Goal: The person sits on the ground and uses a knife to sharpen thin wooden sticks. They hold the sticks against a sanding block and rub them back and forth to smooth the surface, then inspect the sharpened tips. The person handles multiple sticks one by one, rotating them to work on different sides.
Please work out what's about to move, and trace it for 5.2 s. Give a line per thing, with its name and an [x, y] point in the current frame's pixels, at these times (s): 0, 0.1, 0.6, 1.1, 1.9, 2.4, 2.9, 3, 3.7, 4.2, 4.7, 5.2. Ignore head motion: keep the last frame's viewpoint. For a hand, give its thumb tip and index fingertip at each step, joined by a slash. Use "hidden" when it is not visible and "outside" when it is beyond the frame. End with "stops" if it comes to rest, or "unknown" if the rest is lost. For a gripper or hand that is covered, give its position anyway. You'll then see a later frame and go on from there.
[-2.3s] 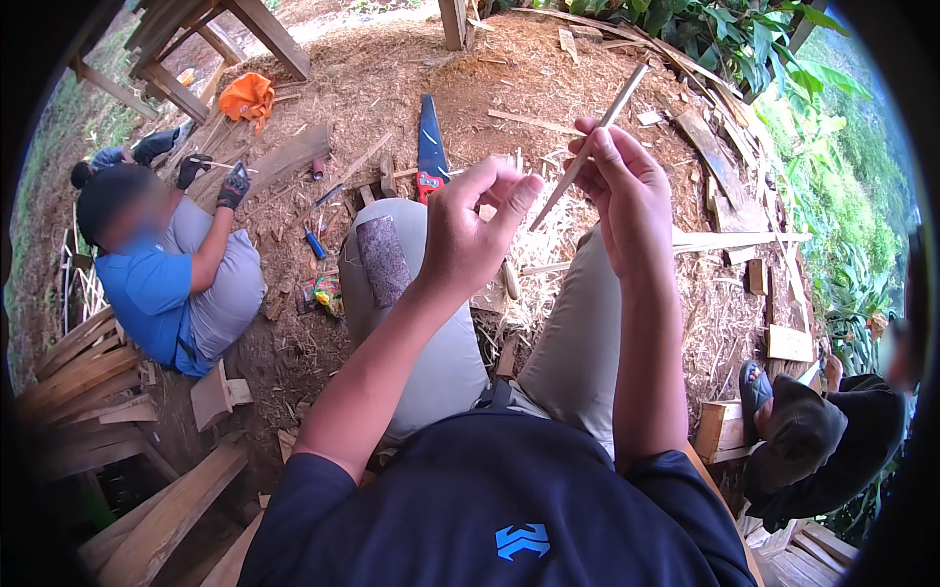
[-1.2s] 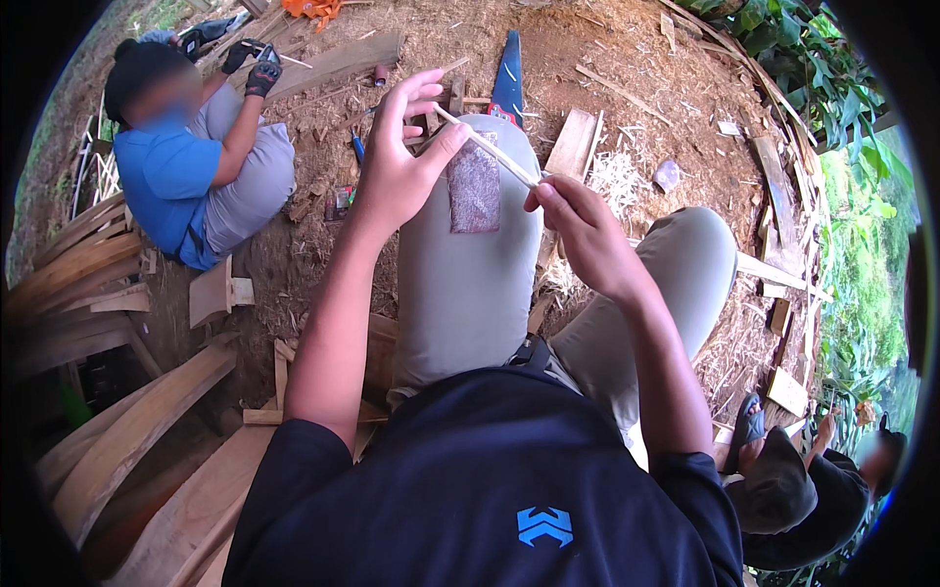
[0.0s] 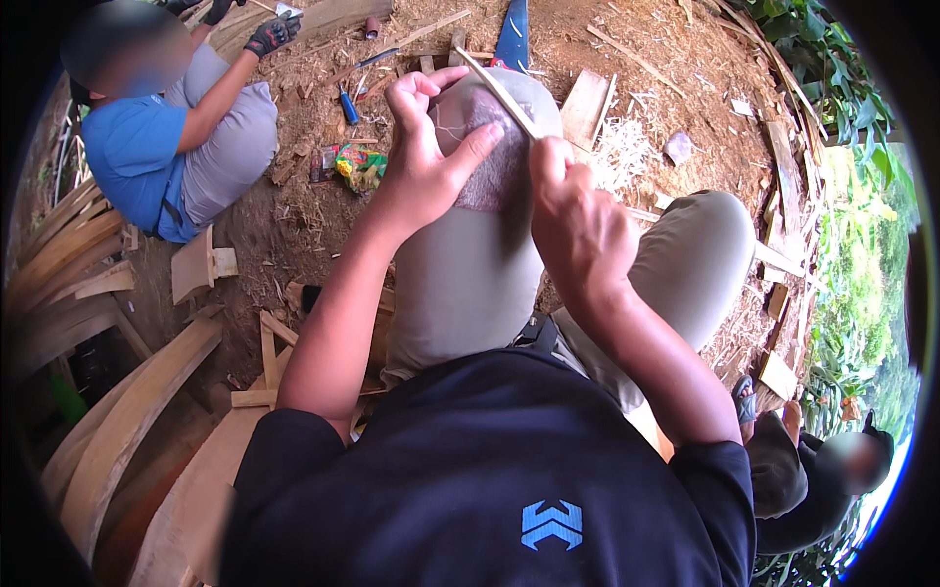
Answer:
thin wooden stick: [510, 106] [523, 110] [506, 101] [521, 119] [508, 115] [506, 157] [488, 137] [500, 150] [534, 149] [523, 101] [546, 140] [567, 113]
purplish sandpaper piece: [488, 151] [504, 156] [494, 154] [502, 155] [491, 154] [496, 159] [480, 137] [492, 144] [504, 143] stops
left hand: [492, 128]/[443, 87] [507, 134]/[457, 91] [491, 129]/[481, 114] [491, 130]/[478, 115] [487, 127]/[472, 113] [485, 131]/[470, 117] [463, 108]/[434, 104] [474, 114]/[440, 104] [500, 120]/[446, 79] [512, 120]/[453, 75] [506, 124]/[454, 79] [508, 122]/[484, 91]
right hand: [562, 166]/[567, 166] [576, 176]/[580, 173] [558, 168]/[560, 169] [560, 191]/[567, 186] [543, 178]/[544, 176] [544, 218]/[547, 212] [540, 200]/[541, 199] [549, 210]/[550, 212] [579, 210]/[577, 218] [567, 155]/[567, 159] [575, 206]/[582, 201] [592, 160]/[587, 192]

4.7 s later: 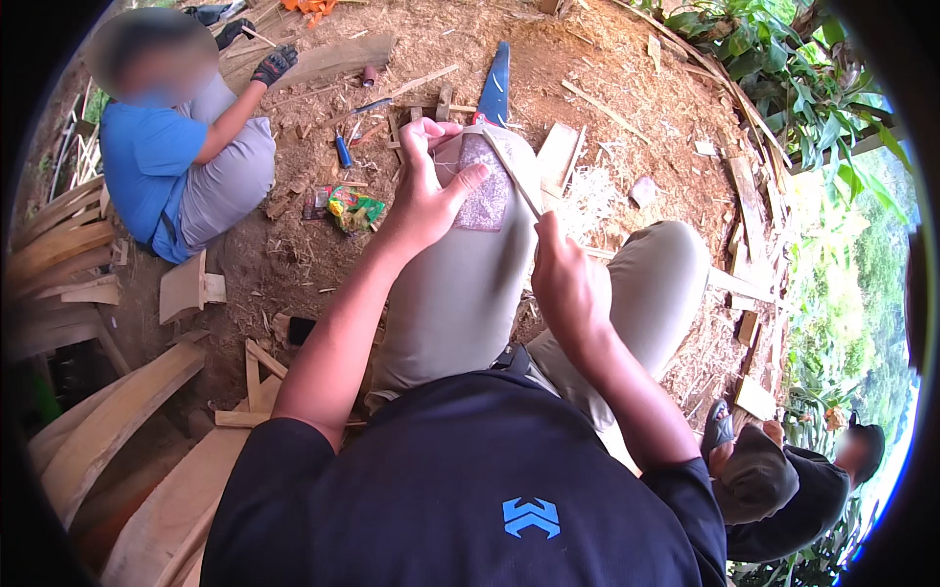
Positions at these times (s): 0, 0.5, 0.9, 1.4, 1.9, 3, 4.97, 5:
thin wooden stick: [519, 183] [535, 159] [503, 149] [506, 166] [500, 158] [504, 177] [507, 168] [506, 169]
left hand: [485, 169]/[445, 130] [487, 167]/[468, 142] [490, 168]/[463, 140] [488, 171]/[463, 145] [483, 164]/[459, 141] [478, 173]/[460, 147] [479, 167]/[454, 143] [477, 168]/[453, 144]
right hand: [543, 239]/[549, 235] [556, 197]/[551, 224] [530, 192]/[539, 201] [542, 220]/[543, 230] [543, 212]/[546, 213] [530, 215]/[530, 232] [533, 215]/[542, 214] [529, 210]/[540, 211]

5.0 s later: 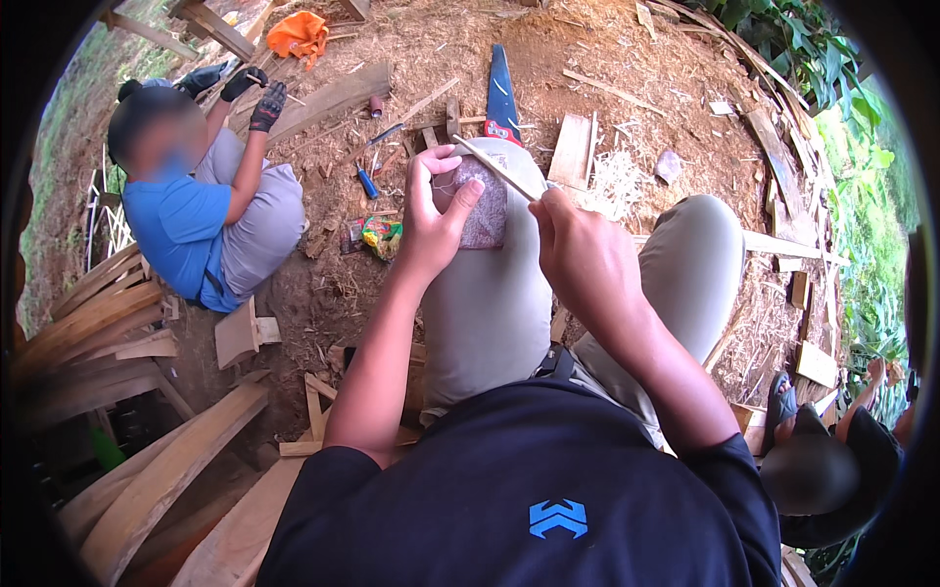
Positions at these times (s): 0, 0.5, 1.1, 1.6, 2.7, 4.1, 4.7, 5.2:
thin wooden stick: [508, 178] [498, 189] [501, 175] [503, 179] [504, 172] [546, 164] [548, 175] [540, 161]
purplish sandpaper piece: [479, 201] [479, 200] [481, 197] [480, 202] [481, 189] [517, 192] [519, 201] [515, 194]
left hand: [481, 182]/[454, 163] [477, 180]/[457, 162] [485, 179]/[457, 156] [476, 183]/[458, 161] [452, 132]/[454, 135] [535, 185]/[457, 126] stops
right hand: [539, 215]/[552, 213] [527, 206]/[530, 241] [525, 206]/[545, 216] [543, 212]/[546, 210] [543, 203]/[550, 199] [569, 190]/[604, 216] [566, 207]/[597, 233] [561, 192]/[589, 221]

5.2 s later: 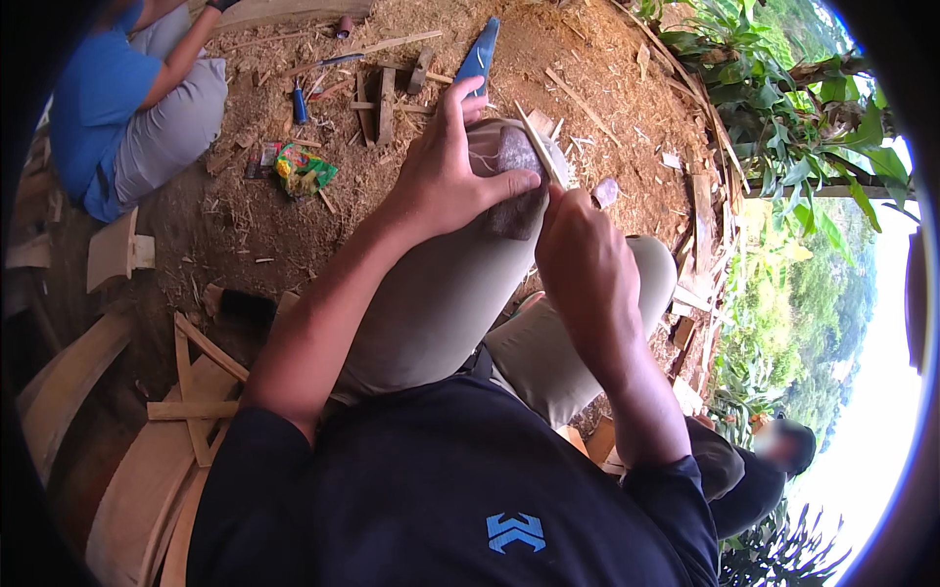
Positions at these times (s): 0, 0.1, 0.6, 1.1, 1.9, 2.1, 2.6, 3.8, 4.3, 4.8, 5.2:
thin wooden stick: [546, 158] [545, 179] [529, 167] [527, 163] [540, 177] [536, 178] [535, 153] [537, 160] [542, 172] [541, 159] [533, 173]
left hand: [531, 181]/[478, 82] [532, 188]/[479, 86] [519, 179]/[484, 98] [509, 173]/[488, 114] [523, 176]/[499, 116] [518, 176]/[492, 112] [522, 171]/[487, 105] [522, 168]/[505, 107] [519, 172]/[502, 118] [520, 165]/[503, 109] [511, 167]/[499, 113]
right hand: [558, 197]/[571, 235] [553, 213]/[566, 252] [540, 207]/[555, 245] [545, 197]/[554, 229] [553, 209]/[568, 234] [567, 222]/[564, 236] [553, 188]/[566, 210] [567, 200]/[571, 213] [563, 210]/[562, 216] [561, 206]/[571, 209] [571, 220]/[572, 224]

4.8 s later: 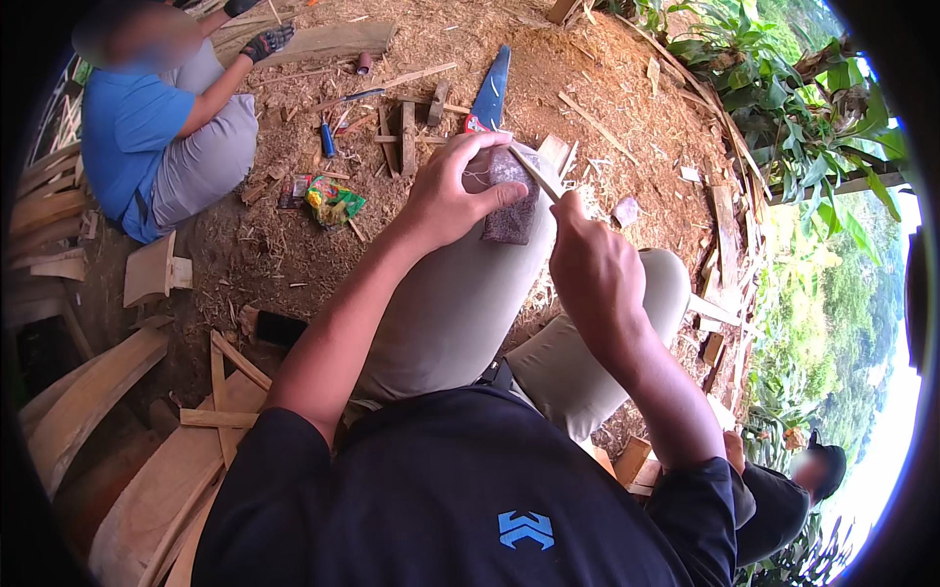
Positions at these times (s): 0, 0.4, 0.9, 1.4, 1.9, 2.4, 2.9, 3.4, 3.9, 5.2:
thin wooden stick: [543, 183] [536, 197] [536, 190] [539, 203] [530, 186] [519, 166] [522, 162] [523, 173] [532, 181] [512, 172]
left hand: [523, 190]/[506, 139] [515, 193]/[502, 143] [517, 188]/[503, 139] [514, 192]/[498, 142] [508, 187]/[492, 140] [510, 189]/[490, 143] [518, 191]/[494, 139] [483, 132]/[485, 131] [490, 139]/[489, 144] [514, 193]/[474, 122]
right hand: [565, 226]/[575, 229] [575, 239]/[576, 242] [576, 234]/[576, 233] [559, 223]/[559, 244] [544, 194]/[560, 231] [532, 182]/[540, 216] [535, 168]/[536, 207] [539, 177]/[534, 233] [568, 211]/[565, 216] [544, 198]/[556, 242]

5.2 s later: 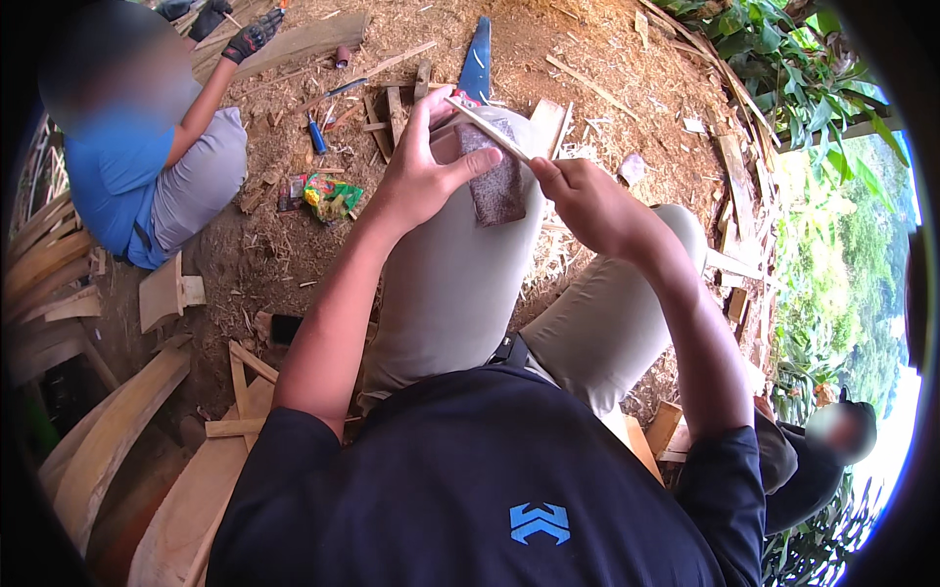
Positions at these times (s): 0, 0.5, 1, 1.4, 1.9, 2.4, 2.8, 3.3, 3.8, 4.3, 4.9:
thin wooden stick: [498, 136] [516, 159] [509, 131] [513, 165] [526, 81] [694, 66] [663, 133] [651, 127] [608, 123] [620, 129] [610, 127]
purplish sandpaper piece: [492, 175] [500, 181] [505, 181] [500, 184] [515, 161] stops
left hand: [502, 159]/[451, 92] [507, 163]/[453, 87] [509, 160]/[450, 83] [494, 160]/[438, 87] [474, 82]/[424, 25] [632, 66]/[604, 81] [609, 155]/[606, 171] [598, 141]/[593, 133] [574, 146]/[570, 150] [578, 148]/[569, 156] [576, 154]/[573, 157]
right hand: [535, 160]/[556, 205] [558, 184]/[572, 234] [537, 164]/[556, 194] [538, 207]/[558, 232] [578, 116]/[586, 127] [726, 60]/[722, 54] [640, 126]/[632, 133] [623, 137]/[623, 133] [617, 111]/[593, 124] [589, 137]/[583, 145] [636, 108]/[612, 112]

